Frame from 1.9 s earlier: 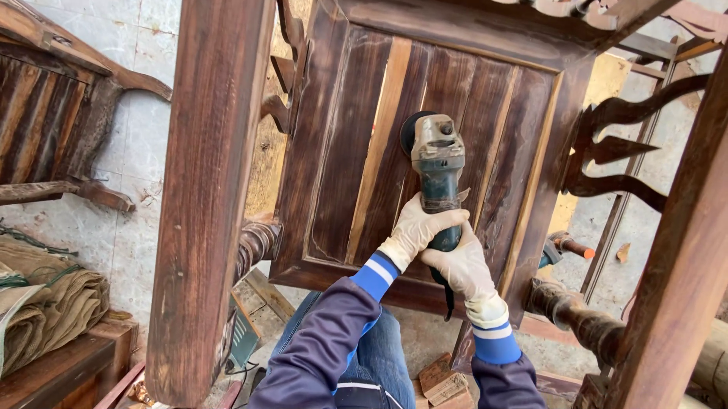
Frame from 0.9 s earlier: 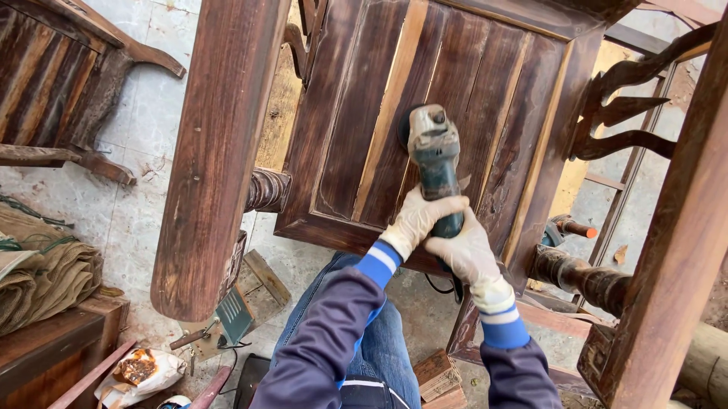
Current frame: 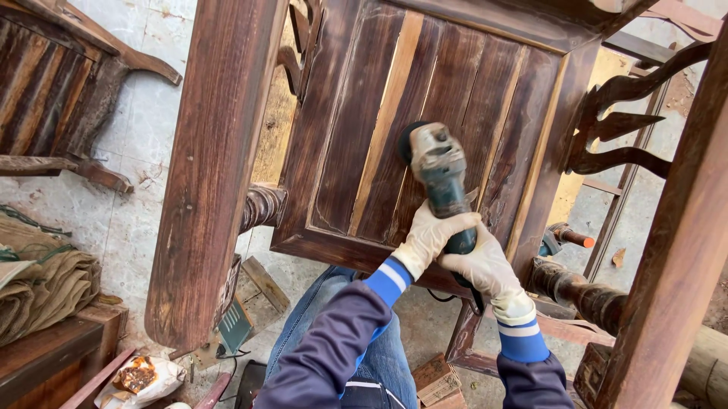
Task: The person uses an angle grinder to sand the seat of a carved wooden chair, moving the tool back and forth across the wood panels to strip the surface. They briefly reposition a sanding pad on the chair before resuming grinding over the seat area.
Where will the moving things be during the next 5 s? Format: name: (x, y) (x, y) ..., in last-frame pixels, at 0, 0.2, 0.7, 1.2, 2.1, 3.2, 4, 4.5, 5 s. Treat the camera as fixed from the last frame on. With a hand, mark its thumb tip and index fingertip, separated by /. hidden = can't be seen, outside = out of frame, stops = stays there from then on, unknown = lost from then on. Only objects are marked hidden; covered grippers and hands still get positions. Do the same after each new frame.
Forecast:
teal and gray angle grinder: (444, 185) (448, 173) (454, 161) (439, 137) (506, 90) (515, 96) (512, 88) (515, 83) (490, 77)
left hand: (475, 218)/(464, 202) (475, 206)/(463, 192) (480, 184)/(474, 163) (470, 162)/(458, 146) (528, 122)/(515, 117) (536, 131)/(526, 127) (535, 119)/(523, 116) (537, 114)/(525, 111) (514, 108)/(504, 105)
right hand: (439, 255)/(455, 229) (437, 247)/(456, 221) (443, 227)/(458, 206) (442, 205)/(452, 175) (479, 154)/(496, 144) (487, 159)/(505, 148) (489, 152)/(506, 143) (491, 151)/(508, 143) (468, 141)/(486, 133)

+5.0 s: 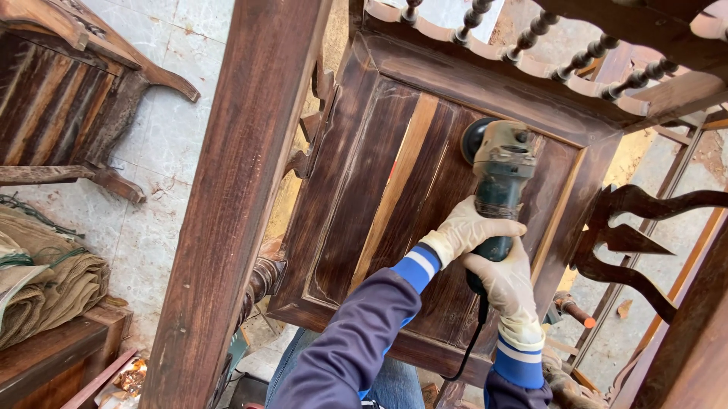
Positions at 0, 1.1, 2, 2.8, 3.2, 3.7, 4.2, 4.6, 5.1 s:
teal and gray angle grinder: (499, 186) (474, 193) (477, 215) (462, 242) (441, 265) (534, 232) (560, 215) (556, 216) (558, 239)
left hand: (518, 230)/(511, 212) (493, 236)/(484, 215) (493, 261)/(483, 238) (477, 290)/(469, 265) (460, 311)/(457, 275) (545, 275)/(532, 253) (573, 259)/(558, 237) (573, 260)/(558, 238) (572, 287)/(559, 265)
right hand: (467, 253)/(487, 238) (446, 262)/(465, 242) (444, 281)/(466, 260) (430, 309)/(453, 289) (416, 330)/(439, 307) (489, 293)/(508, 271) (514, 275)/(530, 256) (510, 277)/(528, 262) (511, 298)/(528, 280)

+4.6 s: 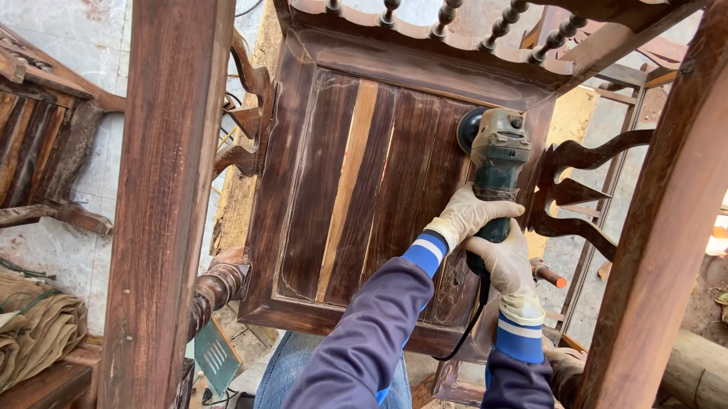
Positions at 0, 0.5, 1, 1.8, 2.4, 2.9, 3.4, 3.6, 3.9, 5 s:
teal and gray angle grinder: (497, 172) (503, 193) (495, 174) (491, 219) (486, 234) (481, 236) (456, 281) (457, 293) (450, 315) (383, 323)
left hand: (517, 210)/(506, 193) (521, 236)/(511, 220) (517, 212)/(506, 193) (509, 260)/(498, 237) (506, 274)/(499, 252) (498, 277)/(491, 252) (469, 324)/(467, 297) (468, 338)/(462, 310) (457, 364)/(452, 332) (392, 372)/(398, 333)
right hand: (464, 238)/(482, 222) (467, 258)/(485, 239) (466, 242)/(483, 222) (460, 284)/(478, 257) (458, 301)/(472, 276) (450, 304)/(467, 275) (420, 343)/(444, 318) (417, 353)/(440, 331) (408, 376)/(432, 349) (348, 390)/(376, 357)

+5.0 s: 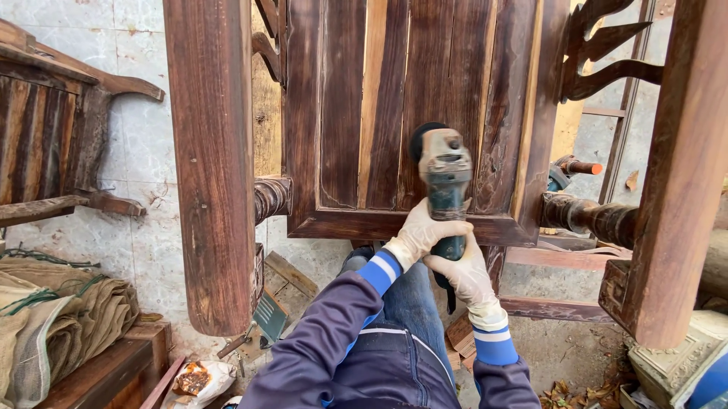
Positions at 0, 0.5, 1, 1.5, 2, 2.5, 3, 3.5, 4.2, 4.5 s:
teal and gray angle grinder: (446, 191) (444, 189) (439, 206) (422, 235) (483, 232) (509, 224) (500, 213) (500, 205) (501, 169) (498, 162)
left hand: (466, 225)/(461, 198) (464, 227)/(458, 206) (457, 243)/(453, 221) (443, 272)/(441, 242) (498, 272)/(492, 249) (523, 270)/(513, 248) (520, 251)/(508, 231) (522, 244)/(507, 220) (521, 206)/(510, 190) (519, 200)/(506, 183)
right hand: (423, 260)/(441, 234) (420, 257)/(441, 233) (415, 275)/(433, 251) (404, 303)/(421, 276) (448, 292)/(463, 269) (472, 285)/(489, 261) (478, 280)/(488, 255) (476, 270)/(489, 249) (473, 235)/(482, 215) (471, 228)/(480, 207)

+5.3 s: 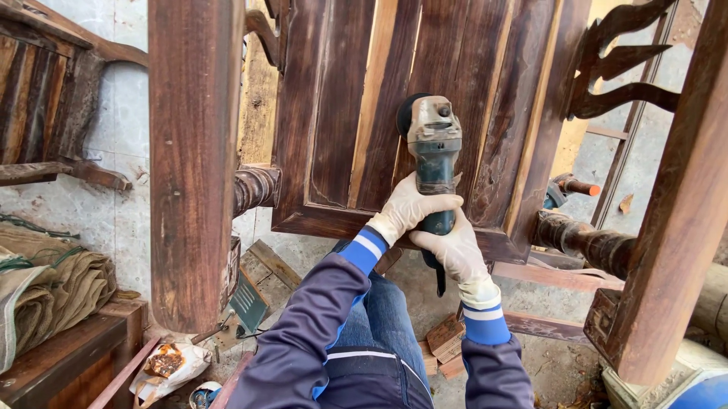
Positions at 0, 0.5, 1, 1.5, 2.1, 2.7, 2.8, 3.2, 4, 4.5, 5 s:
teal and gray angle grinder: (436, 162) (416, 223) (406, 235) (407, 239) (418, 238) (381, 224) (395, 223) (481, 232) (511, 153) (526, 98) (511, 148)
left hand: (455, 200)/(448, 178) (439, 264)/(433, 228) (428, 276)/(424, 236) (429, 281)/(421, 245) (437, 282)/(434, 242) (402, 260)/(397, 222) (417, 260)/(410, 232) (496, 276)/(484, 243) (528, 190)/(525, 168) (532, 133)/(522, 127) (520, 185)/(512, 176)
right hand: (411, 234)/(424, 216) (398, 292)/(417, 265) (392, 305)/(413, 270) (390, 309)/(410, 277) (397, 305)/(415, 282) (371, 293)/(396, 259) (383, 293)/(404, 261) (444, 290)/(456, 273) (486, 213)/(499, 200) (500, 159)/(516, 146) (486, 209)/(501, 191)

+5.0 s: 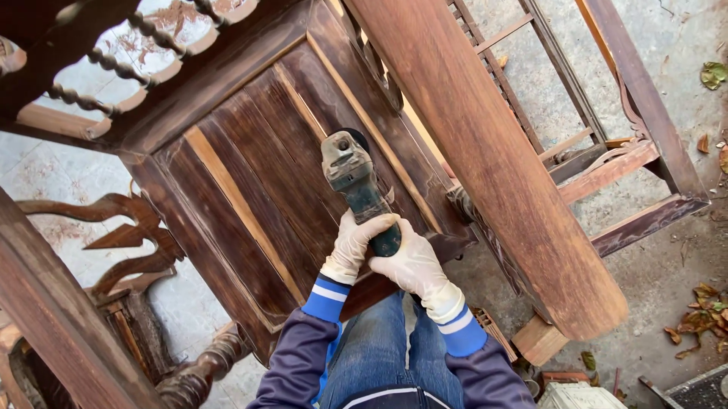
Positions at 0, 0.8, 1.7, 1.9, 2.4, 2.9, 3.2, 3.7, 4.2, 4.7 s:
teal and gray angle grinder: (359, 192) (400, 274) (341, 311) (313, 323) (273, 311) (226, 235) (199, 199) (243, 156) (298, 144) (262, 228)
left hand: (386, 218)/(384, 207) (432, 308)/(423, 281) (370, 339)/(361, 300) (345, 346)/(334, 308) (301, 322)/(296, 297) (253, 243)/(251, 221) (218, 209)/(211, 186) (268, 166)/(273, 159) (327, 164)/(326, 151) (284, 235)/(276, 215)
right hand: (373, 260)/(387, 223) (414, 348)/(426, 302) (364, 380)/(375, 335) (340, 393)/(350, 346) (307, 370)/(317, 329) (250, 293)/(264, 261) (228, 256)/(246, 229) (267, 218)/(281, 196) (313, 214)/(326, 189) (301, 277)/(310, 244)

